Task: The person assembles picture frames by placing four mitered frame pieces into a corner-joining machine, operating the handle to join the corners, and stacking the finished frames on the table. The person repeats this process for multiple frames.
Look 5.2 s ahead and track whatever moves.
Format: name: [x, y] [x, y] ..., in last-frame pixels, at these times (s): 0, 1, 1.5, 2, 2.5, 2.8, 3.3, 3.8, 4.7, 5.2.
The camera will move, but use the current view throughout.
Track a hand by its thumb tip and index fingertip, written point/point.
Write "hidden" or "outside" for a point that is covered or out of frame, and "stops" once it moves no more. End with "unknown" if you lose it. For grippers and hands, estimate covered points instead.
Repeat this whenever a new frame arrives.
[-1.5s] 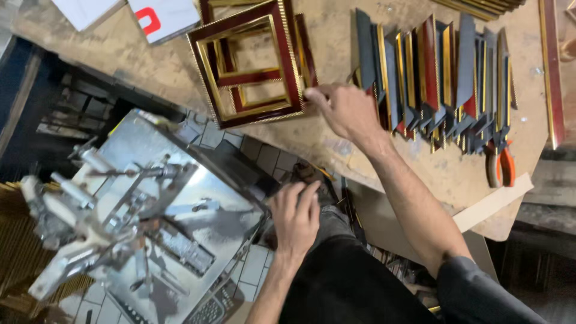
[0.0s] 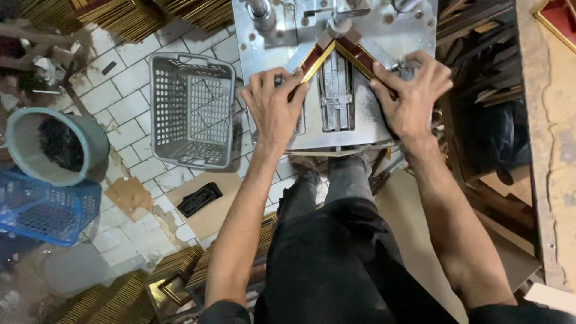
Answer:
red and gold mitered strip: [311, 63] [300, 86] [300, 81] [300, 81] [300, 81] [300, 81] [305, 96] [304, 134] [335, 139] hidden
red and gold mitered strip: [362, 61] [357, 81] [377, 80] [377, 80] [377, 80] [377, 80] [359, 82] [365, 131] hidden hidden
red and gold mitered strip: hidden hidden hidden [506, 111] [420, 145] [336, 159] [295, 112] [314, 63] [344, 98] hidden
red and gold mitered strip: hidden hidden outside [536, 102] outside outside [348, 94] [365, 58] [386, 162] hidden
left hand: [306, 91]/[299, 76] [270, 102]/[262, 90] [455, 139]/[465, 133] [519, 143]/[507, 122] [400, 162]/[397, 146] [319, 163]/[317, 134] [276, 132]/[268, 120] [311, 86]/[304, 73] [313, 140]/[313, 126] [314, 83]/[307, 69]
right hand: [371, 87]/[378, 72] [462, 70]/[505, 42] outside [519, 147]/[540, 129] outside outside [368, 114]/[364, 86] [375, 87]/[380, 72] [373, 121]/[361, 96] [367, 83]/[371, 68]

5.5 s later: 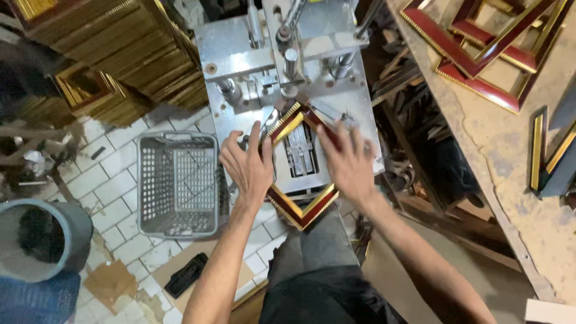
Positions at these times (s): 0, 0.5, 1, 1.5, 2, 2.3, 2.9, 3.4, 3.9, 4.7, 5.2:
red and gold picture frame: [299, 166] [313, 184] [305, 153] [320, 170] [524, 59] stops
red and gold mitered strip: hidden hidden hidden hidden hidden [512, 174] [389, 150] [274, 125] [280, 124] [280, 130] [280, 130]
red and gold mitered strip: hidden hidden hidden hidden hidden [556, 146] [556, 99] [329, 133] [317, 122] [325, 146] [325, 146]
red and gold mitered strip: hidden hidden hidden hidden hidden hidden hidden hidden hidden [515, 166] [492, 182]
left hand: [269, 140]/[257, 124] [276, 187]/[261, 172] [282, 138]/[273, 130] [290, 172]/[282, 168] [438, 174]/[448, 158] [481, 171]/[502, 151] [368, 170]/[366, 158] [275, 146]/[267, 135] [274, 146]/[270, 135] [425, 189]/[453, 186] [504, 181]/[513, 179]
right hand: [329, 157]/[319, 131] [340, 158]/[352, 149] [336, 134]/[357, 142] [360, 178]/[375, 169] [548, 97]/[555, 95] [544, 147]/[556, 135] [541, 131]/[550, 122] [341, 148]/[338, 135] [322, 141]/[322, 128] [571, 152]/outside outside

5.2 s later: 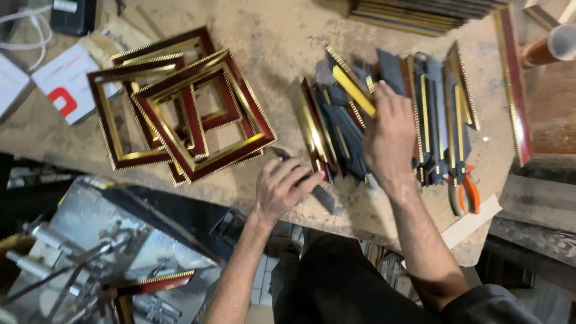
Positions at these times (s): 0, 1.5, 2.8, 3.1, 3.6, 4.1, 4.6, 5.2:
red and gold picture frame: hidden hidden [180, 276] [203, 299] [184, 273] [178, 277] [221, 177] [226, 73]
red and gold mitered strip: [308, 182] [138, 276] hidden hidden hidden hidden hidden hidden
red and gold mitered strip: [353, 90] [150, 257] hidden hidden hidden hidden hidden hidden
left hand: [309, 181]/[312, 174] [147, 295]/[133, 293] [137, 299]/[125, 298] [135, 302]/[109, 306] [148, 313]/[135, 316] [139, 297]/[130, 298] [215, 295]/[205, 289] [316, 133]/[318, 132]
right hand: [372, 113]/[377, 85] [164, 259]/[153, 254] [166, 263]/[154, 257] [170, 308]/[144, 314] [193, 254]/[200, 253] [166, 258]/[180, 256] [276, 208]/[283, 194] [409, 108]/[406, 101]

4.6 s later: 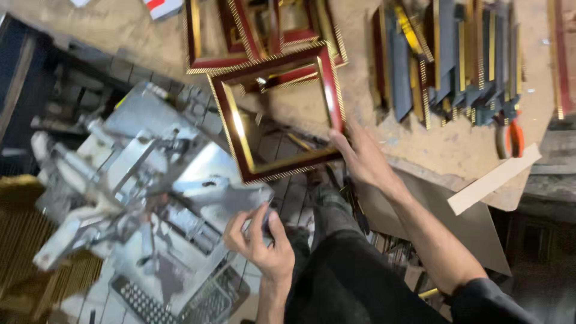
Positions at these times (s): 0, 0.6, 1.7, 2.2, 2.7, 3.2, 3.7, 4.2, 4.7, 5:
red and gold picture frame: [279, 112] [309, 2] [309, 2] [309, 2] [309, 2] [309, 2] hidden hidden hidden hidden
red and gold mitered strip: hidden [370, 63] [164, 217] [166, 221] [163, 231] [153, 237] [153, 237] [153, 237] [173, 248] [184, 263]
red and gold mitered strip: hidden [458, 19] [190, 188] [183, 197] [199, 199] [194, 192] [194, 192] [194, 192] [195, 205] [214, 221]
red and gold mitered strip: hidden hidden hidden hidden hidden hidden hidden [176, 315] [156, 286] [172, 226]
red and gold mitered strip: hidden hidden hidden hidden hidden [404, 44] [326, 130] [251, 215] [209, 206] [215, 181]
left hand: [276, 211]/[268, 202] [377, 77]/[380, 75] [182, 225]/[169, 223] [176, 228]/[163, 228] [167, 240]/[156, 252] [257, 196]/[244, 194] [254, 241]/[246, 229] [191, 302]/[179, 311] [178, 300]/[165, 296] [179, 249]/[167, 241]
right hand: [338, 139]/[342, 130] [476, 50]/[472, 46] [211, 191]/[201, 182] [197, 204]/[194, 193] [365, 84]/[400, 41] [399, 67]/[405, 63] [359, 90]/[366, 88] [273, 230]/[261, 209] [237, 204]/[211, 200] [239, 190]/[232, 184]

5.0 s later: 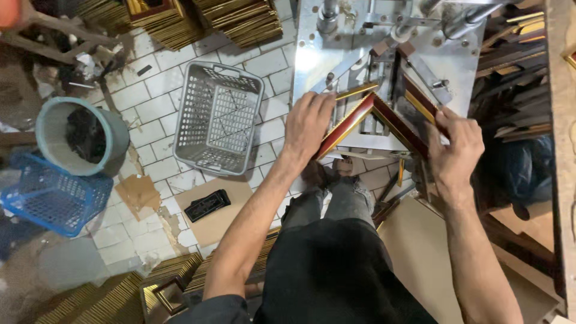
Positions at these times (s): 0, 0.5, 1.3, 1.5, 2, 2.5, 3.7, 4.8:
red and gold picture frame: hidden hidden hidden hidden [374, 120] [368, 143] [373, 117] outside
red and gold mitered strip: [344, 128] [344, 128] [368, 143] [374, 147] hidden hidden hidden hidden
red and gold mitered strip: [351, 92] [362, 74] [362, 94] [372, 106] hidden hidden hidden hidden
red and gold mitered strip: [421, 99] [400, 77] [411, 105] [418, 161] hidden hidden hidden hidden
left hand: [331, 113]/[333, 97] [355, 92]/[353, 77] [376, 135]/[391, 125] [336, 141]/[352, 133] [353, 100]/[348, 87] [333, 177]/[319, 165] [354, 85]/[344, 72] [509, 108]/[497, 82]
right hand: [425, 128]/[432, 118] [401, 90]/[409, 76] [401, 105]/[410, 90] [408, 134]/[400, 109] [400, 97]/[407, 85] [381, 126]/[380, 101] [404, 94]/[414, 78] outside

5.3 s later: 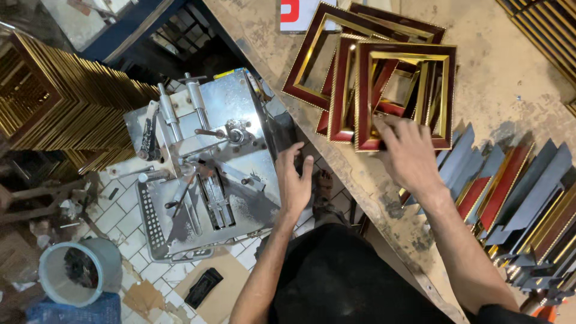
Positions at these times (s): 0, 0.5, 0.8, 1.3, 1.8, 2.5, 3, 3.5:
red and gold picture frame: [371, 103] [371, 103] [371, 103] [371, 103] [365, 98] [290, 207] [198, 205] [192, 205]
red and gold picture frame: [389, 61] [389, 61] [389, 61] [378, 72] [366, 90] [288, 203] [197, 214] [191, 215]
red and gold picture frame: [337, 59] [337, 59] [350, 68] [372, 68] [362, 94] [295, 203] [214, 212] [199, 216]
red and gold picture frame: [378, 90] [367, 79] [325, 75] [356, 67] [347, 102] [263, 231] [182, 239] [193, 231]
red and gold picture frame: [405, 88] [356, 86] [325, 77] [343, 82] [341, 111] [154, 301] [72, 310] [169, 263]
red and gold picture frame: [404, 95] [403, 80] [344, 69] [389, 64] [380, 92] [311, 212] [230, 229] [211, 231]
left hand: [310, 157]/[301, 144] [286, 190]/[280, 181] [290, 190]/[285, 179] [280, 195]/[274, 187] [290, 194]/[286, 185] [256, 210]/[276, 187] [194, 236]/[149, 213] [206, 231]/[206, 220]
right hand: [392, 151]/[383, 122] [396, 140]/[378, 112] [347, 117]/[331, 101] [378, 126]/[362, 90] [380, 141]/[356, 120] [339, 231]/[312, 180] [261, 209]/[241, 184] [262, 222]/[252, 190]

